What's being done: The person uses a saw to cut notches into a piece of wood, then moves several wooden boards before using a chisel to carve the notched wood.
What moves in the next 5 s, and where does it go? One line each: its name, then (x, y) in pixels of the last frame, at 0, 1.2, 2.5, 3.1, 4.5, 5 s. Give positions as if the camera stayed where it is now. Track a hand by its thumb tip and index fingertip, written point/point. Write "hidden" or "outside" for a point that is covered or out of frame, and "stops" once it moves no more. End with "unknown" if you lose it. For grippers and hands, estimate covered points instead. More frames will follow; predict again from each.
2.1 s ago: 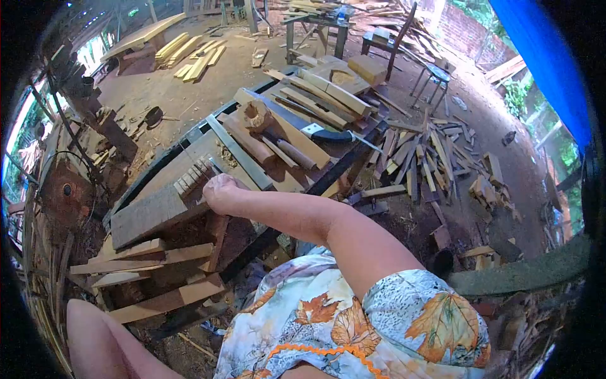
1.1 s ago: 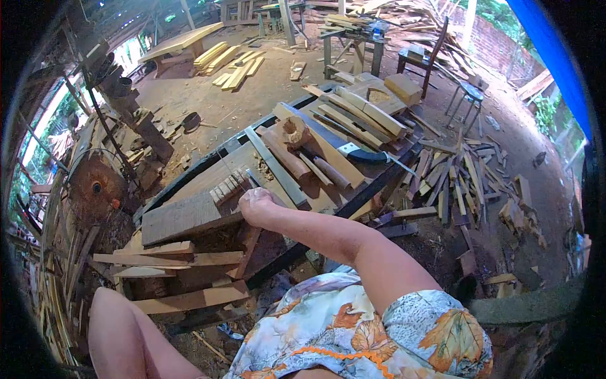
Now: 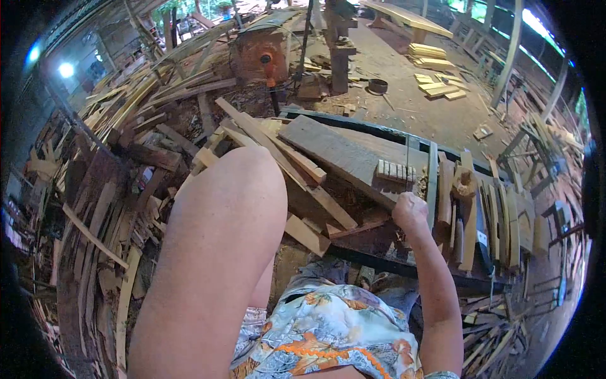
long metal file with handle: (408, 171) (402, 167) (415, 176) (410, 173) (413, 174) (415, 187)
left hand: (212, 368)/(241, 374) (314, 296)/(321, 301) outside (412, 248)/(421, 240) (401, 171)/(395, 167) (402, 170)/(395, 166)
right hand: (400, 208)/(401, 208) (401, 206)/(405, 203) (404, 208)/(406, 206) (404, 207)/(406, 207) (414, 211)/(415, 208) (419, 225)/(420, 222)

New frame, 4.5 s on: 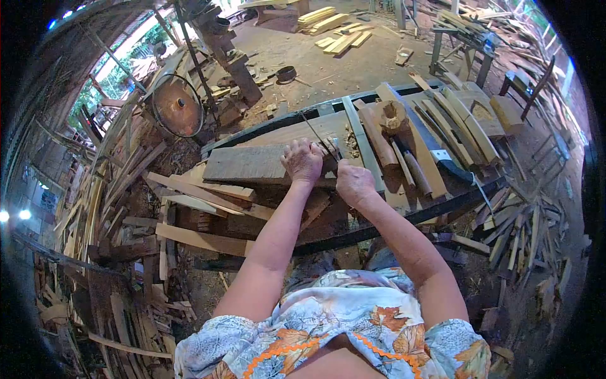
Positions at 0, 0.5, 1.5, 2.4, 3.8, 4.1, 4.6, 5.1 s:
long metal file with handle: (324, 143) (331, 154) (350, 181) (327, 142) (329, 154) (347, 177) (342, 170) (324, 147)
right hand: (346, 176)/(346, 172) (357, 186)/(357, 182) (375, 222)/(376, 214) (348, 171)/(348, 168) (352, 189)/(356, 186) (373, 220)/(376, 213) (366, 211)/(368, 205) (347, 180)/(349, 177)

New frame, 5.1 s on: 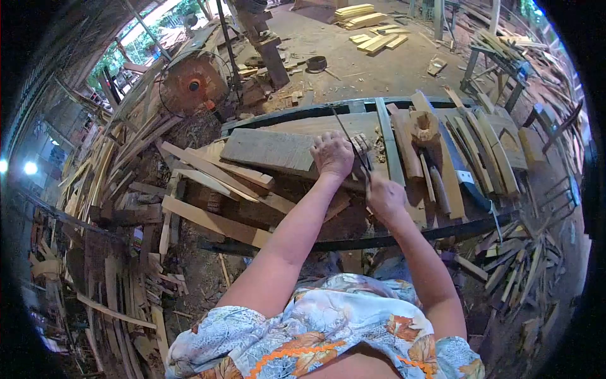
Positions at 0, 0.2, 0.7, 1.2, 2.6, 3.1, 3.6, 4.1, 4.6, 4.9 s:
long metal file with handle: (354, 147) (373, 186) (386, 166) stops
right hand: (373, 186)/(375, 183) (390, 235)/(394, 231) (399, 187)/(405, 181) (277, 269)/(270, 237) (288, 335)/(262, 312) (292, 326)/(266, 304) (295, 321)/(270, 295) (292, 324)/(265, 295) (297, 320)/(270, 292) (288, 339)/(254, 313)

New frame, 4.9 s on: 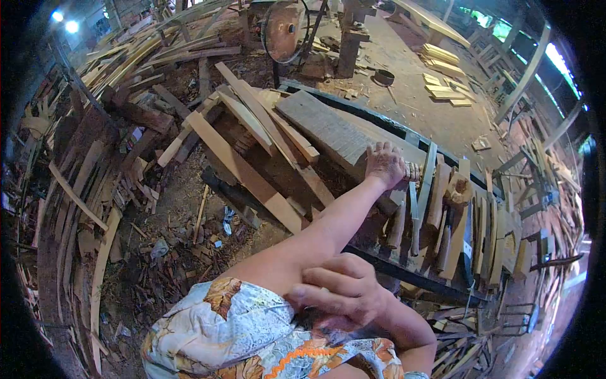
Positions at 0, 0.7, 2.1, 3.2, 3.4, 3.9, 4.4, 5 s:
long metal file with handle: (414, 205) (414, 205) (431, 188) (408, 183) (409, 205) (409, 185) (407, 164) (407, 162)
right hand: (314, 324)/(296, 286) (426, 237)/(433, 224) (419, 232)/(422, 228) (405, 227)/(408, 226) (404, 251)/(408, 250) (404, 229)/(408, 228) (407, 198)/(410, 196) (408, 197)/(411, 197)

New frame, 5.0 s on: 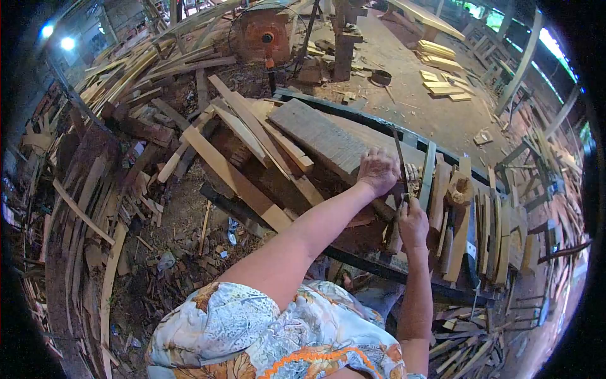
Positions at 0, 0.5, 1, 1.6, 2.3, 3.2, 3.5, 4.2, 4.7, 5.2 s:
long metal file with handle: (402, 166) (408, 213) (415, 213) (425, 183) (416, 210) (411, 157) (413, 211) (433, 167) (421, 174) (419, 168)
right hand: (405, 202)/(409, 201) (405, 265)/(407, 259) (412, 261)/(410, 258) (420, 227)/(422, 225) (415, 252)/(417, 250) (408, 194)/(411, 194) (409, 255)/(413, 251) (429, 212)/(429, 208) (419, 214)/(421, 213) (418, 206)/(420, 202)

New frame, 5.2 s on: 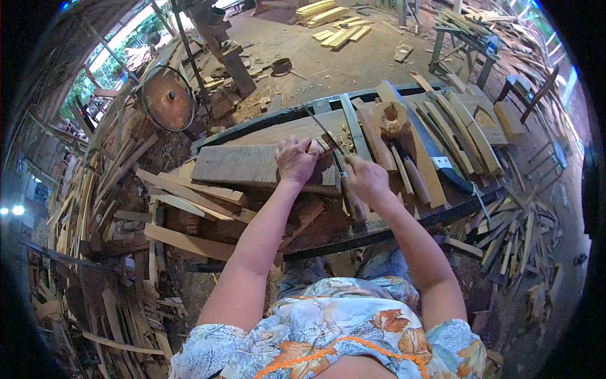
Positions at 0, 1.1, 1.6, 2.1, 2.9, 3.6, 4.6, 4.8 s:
long metal file with handle: (327, 134) (351, 168) (342, 154) (324, 129) (339, 148) (347, 161) (323, 128) (325, 128)
right hand: (349, 167)/(350, 161) (375, 211)/(375, 203) (365, 195)/(367, 191) (342, 160)/(347, 158) (360, 182)/(360, 178) (369, 202)/(372, 197) (344, 162)/(347, 159) (346, 161)/(348, 161)

